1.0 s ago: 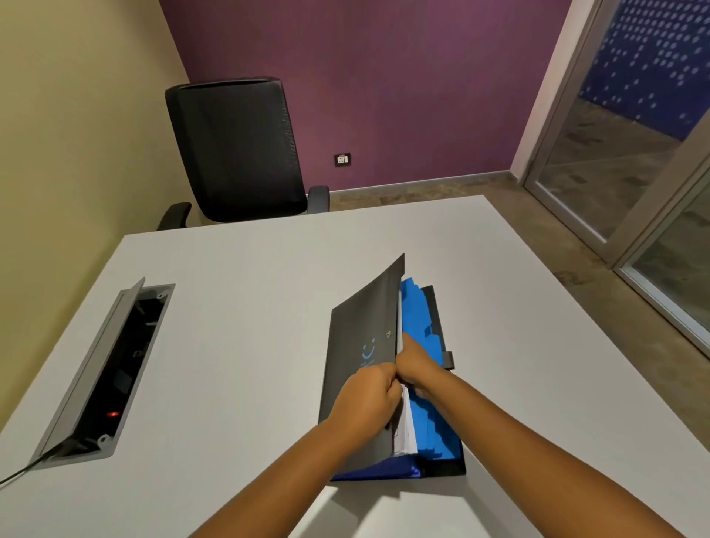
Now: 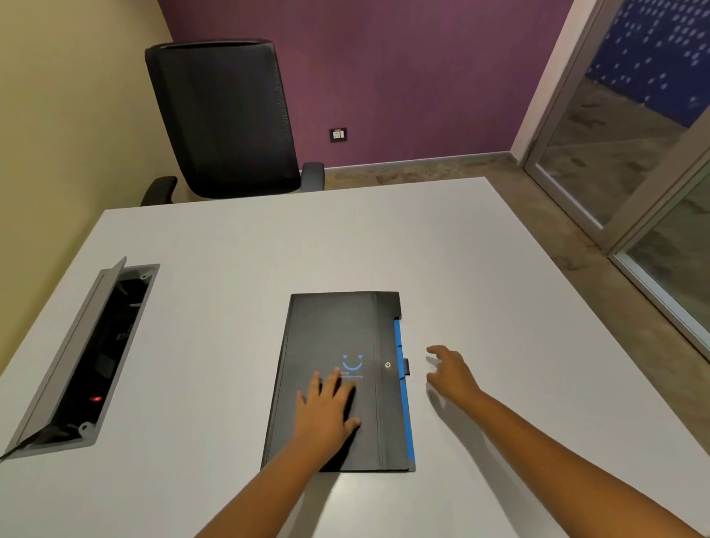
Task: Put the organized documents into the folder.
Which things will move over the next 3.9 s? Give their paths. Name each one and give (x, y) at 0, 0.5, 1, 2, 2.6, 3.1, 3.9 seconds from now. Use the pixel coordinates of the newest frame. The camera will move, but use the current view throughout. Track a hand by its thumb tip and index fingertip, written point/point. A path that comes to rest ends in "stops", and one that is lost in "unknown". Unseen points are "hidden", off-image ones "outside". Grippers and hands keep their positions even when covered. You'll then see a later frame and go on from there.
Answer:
black folder with blue smiley: (339, 377) (339, 377) (343, 371) (348, 375) (348, 375) (350, 375) (252, 340)
left hand: (360, 415)/(352, 377) (343, 420)/(315, 379) (342, 413)/(308, 375) (343, 419)/(312, 382) (345, 411)/(310, 382) (289, 393)/(282, 406) (238, 410)/(245, 403)
right hand: (429, 377)/(429, 350) (404, 371)/(399, 347) (398, 352)/(405, 348) (414, 387)/(393, 349) (407, 381)/(389, 353) (407, 400)/(405, 406) (299, 353)/(290, 350)

